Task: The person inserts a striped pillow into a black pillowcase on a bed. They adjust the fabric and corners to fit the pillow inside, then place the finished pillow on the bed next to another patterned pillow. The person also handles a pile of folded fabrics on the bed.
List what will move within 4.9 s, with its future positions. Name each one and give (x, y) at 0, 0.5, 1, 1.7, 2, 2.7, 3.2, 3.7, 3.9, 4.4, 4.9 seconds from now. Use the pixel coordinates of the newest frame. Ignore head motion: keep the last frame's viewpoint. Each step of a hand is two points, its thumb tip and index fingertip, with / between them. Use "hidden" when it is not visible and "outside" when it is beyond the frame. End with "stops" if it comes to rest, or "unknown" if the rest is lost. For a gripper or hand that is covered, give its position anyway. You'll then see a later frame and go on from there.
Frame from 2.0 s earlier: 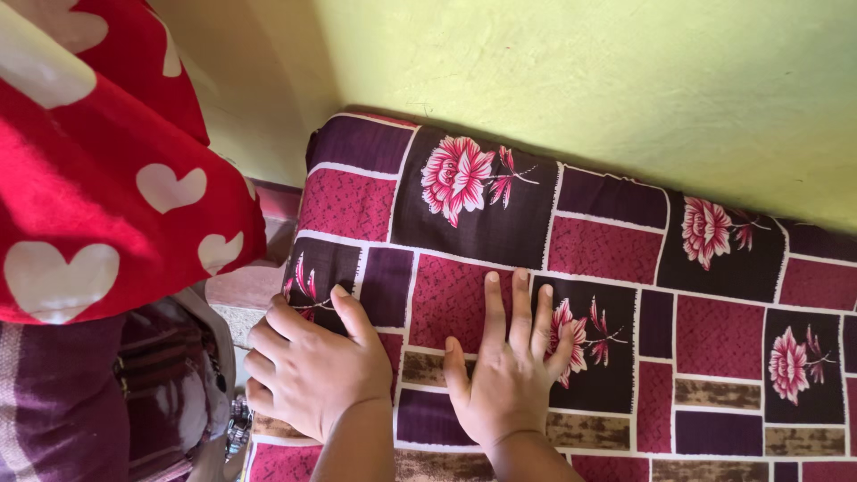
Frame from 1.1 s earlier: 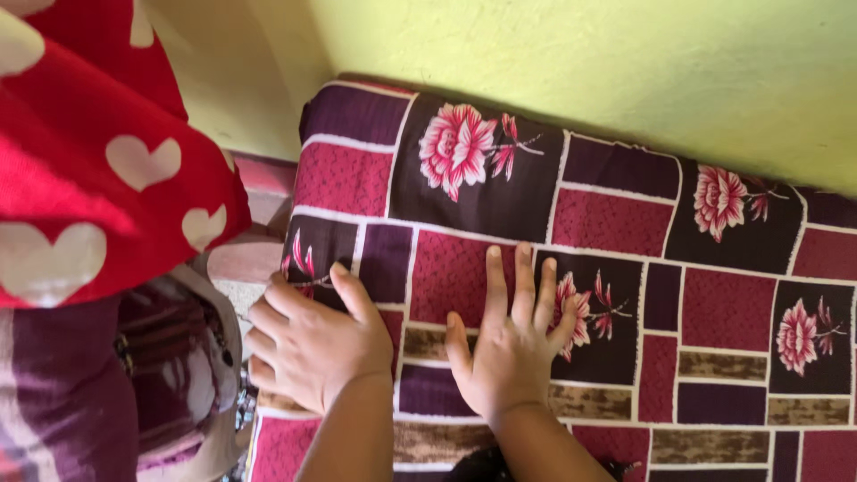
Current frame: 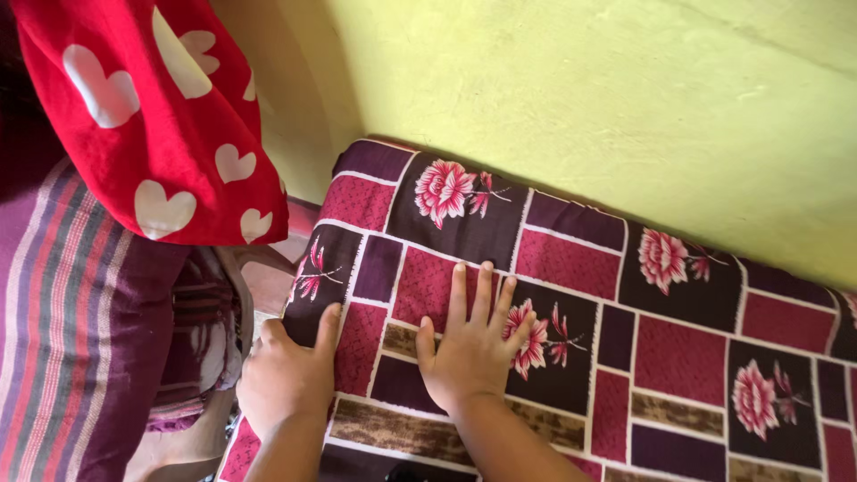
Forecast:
large purple striped pillow: (78, 328) (78, 328) (78, 328) (78, 328) (78, 328) (78, 328) (78, 328) (78, 328) (78, 328) (78, 328) outside
left hand: (336, 309)/(279, 342) (307, 289)/(284, 330) (300, 289)/(281, 301) (238, 378)/(194, 384) (216, 391)/(198, 388) (240, 423)/(194, 451) (225, 445)/(166, 423) (232, 405)/(172, 338) (229, 402)/(154, 331) (219, 375)/(80, 305) (41, 359)/outside
right hand: (428, 321)/(466, 263) (428, 316)/(470, 263) (427, 315)/(461, 264) outside/(320, 441) outside/(350, 419) outside/(286, 423) outside/(305, 397) outside/(223, 373) outside/(233, 372) outside/(231, 341) (238, 476)/(292, 334)

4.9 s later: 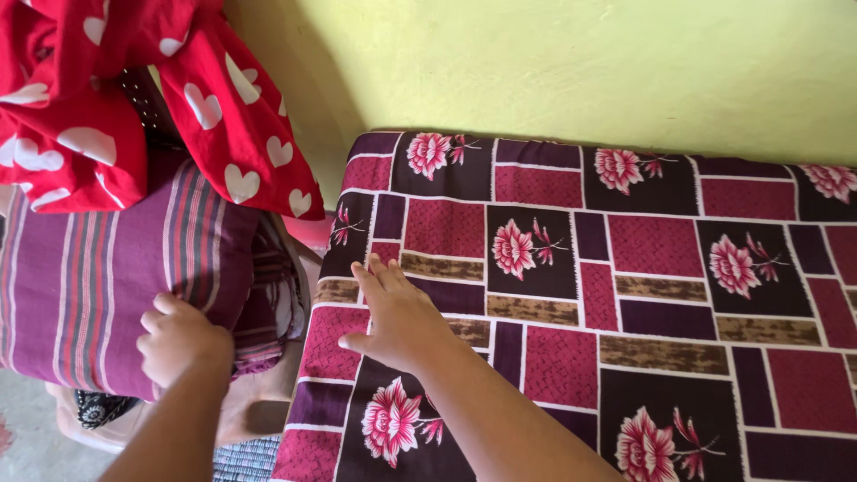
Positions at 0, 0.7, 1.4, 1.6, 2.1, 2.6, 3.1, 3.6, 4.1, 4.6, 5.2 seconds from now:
large purple striped pillow: (120, 274) (322, 335) (401, 312) (391, 324) (447, 300) (613, 314) (641, 314) stops
striped pillow with white stuffing showing: (268, 301) (268, 301) (268, 301) (268, 301) (268, 301) (268, 301) (268, 301) (268, 301) (266, 304) (250, 305) (209, 272)
black and white patterned pillowcase: hidden (154, 240) (154, 240) (154, 240) (154, 240) (154, 240) (154, 240) (154, 240) (173, 235) (170, 236) (142, 225)
left hand: (209, 326)/(161, 305) (352, 219)/(322, 215) (397, 297)/(351, 262) (331, 307)/(242, 318) (390, 295)/(339, 293) (487, 249)/(424, 221) (313, 319)/(260, 332) (203, 320)/(227, 335) (217, 302)/(201, 355) (158, 308)/(181, 307) (132, 273)/(144, 261)
right hand: (344, 346)/(358, 262) (377, 209)/(378, 219) (473, 283)/(490, 281) (473, 283)/(506, 289) (555, 282)/(613, 237) (585, 239)/(642, 180) (325, 336)/(364, 267) (276, 352)/(304, 301) (280, 353)/(302, 304) (280, 378)/(292, 325) (325, 289)/(335, 280)

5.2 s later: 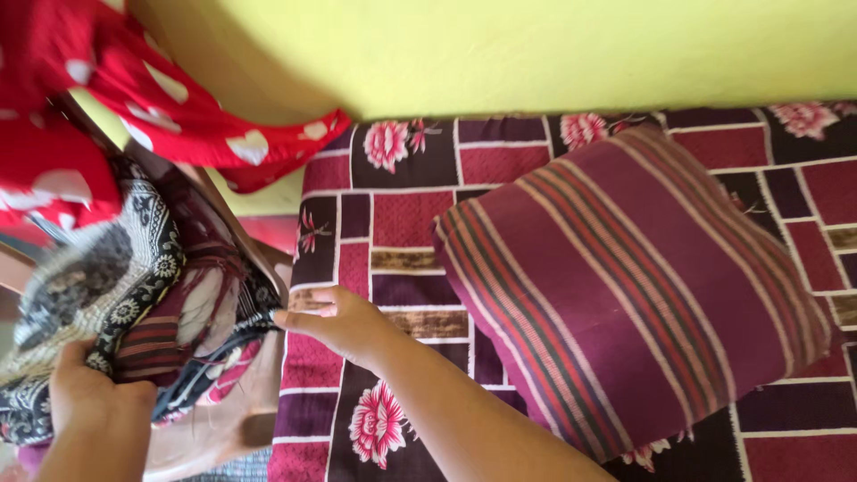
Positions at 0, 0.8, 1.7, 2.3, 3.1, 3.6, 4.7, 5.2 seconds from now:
striped pillow with white stuffing showing: (167, 321) (430, 469) (693, 357) stops
black and white patterned pillowcase: (87, 288) (152, 183) (676, 215) stops
black and white patterned pillowcase: (201, 375) (201, 375) (201, 375) (201, 375) (201, 375) (201, 375) (216, 253) (355, 125)
pink patterned cloth: (230, 375) (230, 375) (230, 375) (230, 375) hidden hidden (254, 327) (399, 187)
left hand: (90, 337)/(101, 323) (193, 217)/(195, 185) (373, 322)/(355, 320) (274, 322)/(267, 299) (297, 339)/(285, 341) (266, 335)/(189, 321) (229, 291)/(195, 286) (336, 203)/(299, 156)
right hand: (273, 320)/(295, 305) outside/(433, 86) (449, 237)/(470, 179) (335, 346)/(309, 290) (348, 355)/(325, 309) (320, 386)/(317, 320) (283, 369)/(291, 271) (345, 286)/(331, 185)

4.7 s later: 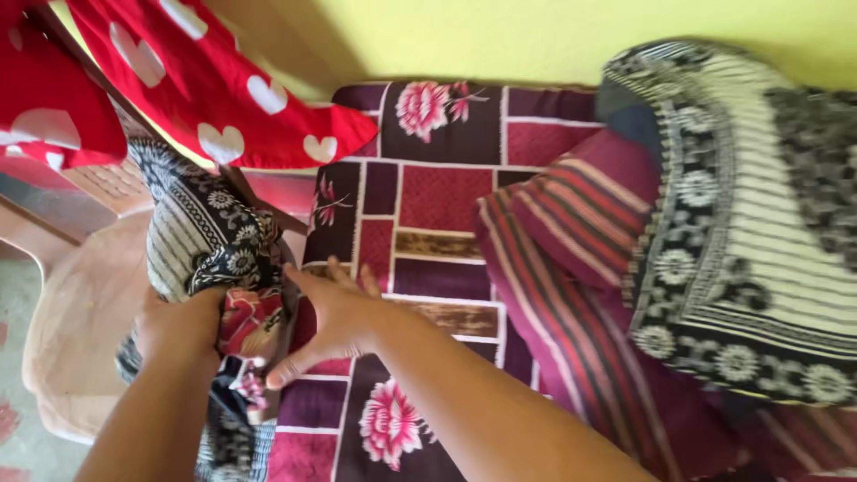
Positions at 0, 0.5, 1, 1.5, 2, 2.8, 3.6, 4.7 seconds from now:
black and white patterned pillowcase: (201, 254) (279, 126) hidden hidden outside outside (829, 236) hidden
pink patterned cloth: (252, 335) (509, 232) hidden hidden outside stops
left hand: (224, 287)/(185, 276) (363, 224)/(310, 143) unknown
right hand: (283, 394)/(298, 266) (375, 368)/(355, 184) unknown

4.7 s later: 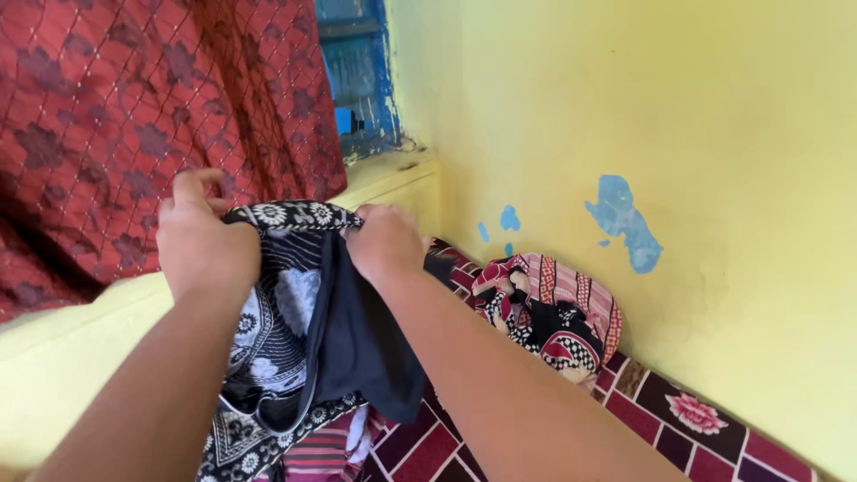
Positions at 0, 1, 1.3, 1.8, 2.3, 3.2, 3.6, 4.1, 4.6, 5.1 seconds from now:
black and white patterned pillowcase: (308, 315) (400, 338) (404, 310) (407, 254) (397, 218) (450, 342) (447, 326) (454, 319) (477, 323) (483, 365)
pink patterned cloth: (549, 315) (549, 315) (549, 315) (549, 315) (549, 315) (558, 290) (553, 291) (567, 292) (738, 353) (760, 371)
left hand: (233, 225)/(214, 173) (337, 204)/(349, 209) (335, 208)/(336, 204) (319, 194)/(324, 194) (321, 244)/(309, 239) (438, 394)/(424, 363) (567, 372)/(541, 314) (513, 352)/(496, 330) (559, 356)/(538, 334) (462, 382)/(453, 362)
right hand: (343, 240)/(354, 225) (403, 324)/(383, 295) (458, 345)/(445, 322) (497, 231)/(498, 217) (511, 238)/(501, 219) (568, 302)/(579, 290) (557, 290)/(596, 287) (578, 292)/(584, 277) (769, 325)/(769, 308) (625, 315)/(623, 303)

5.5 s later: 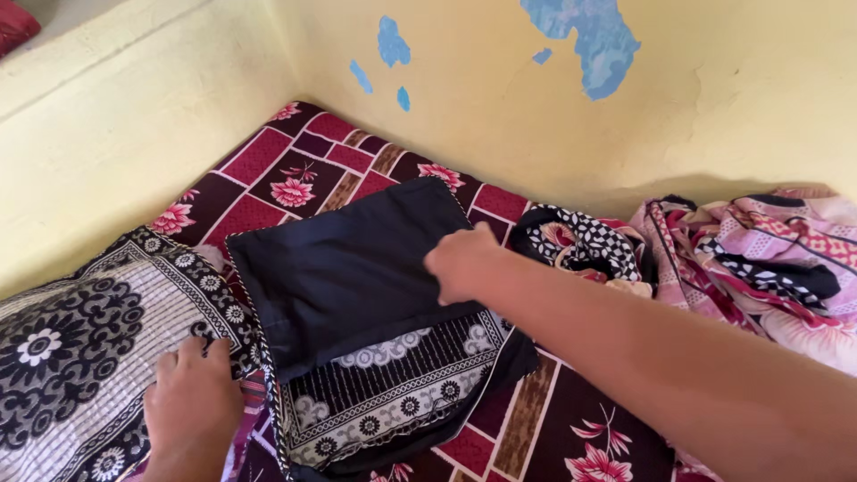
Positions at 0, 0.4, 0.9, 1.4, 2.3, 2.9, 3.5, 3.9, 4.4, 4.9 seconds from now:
striped pillow with white stuffing showing: (241, 422) (241, 422) (241, 422) (151, 364) (365, 342) (402, 332) (415, 307) (420, 303) (412, 317) (489, 393)
black and white patterned pillowcase: (94, 348) (81, 355) (30, 400) (30, 400) (206, 384) (141, 375) (145, 349) stops
black and white patterned pillowcase: (375, 321) (377, 322) (379, 324) (378, 320) (332, 447) stops
left hand: (230, 383)/(221, 351) (170, 366)/(152, 356) (261, 423)/(190, 320) (212, 426)/(157, 353) (319, 366)/(266, 332) (154, 372)/(102, 342) (320, 317)/(282, 286) (330, 303)/(271, 287) (295, 326)/(285, 333) (329, 445)/(328, 447)
right hand: (446, 309)/(441, 276) (501, 295)/(493, 267) (445, 323)/(434, 296) (463, 320)/(453, 296) (396, 333)/(394, 324) (476, 239)/(480, 236) (490, 222)/(498, 203) (515, 243)/(534, 227) (489, 248)/(514, 214) (495, 263)/(509, 200)

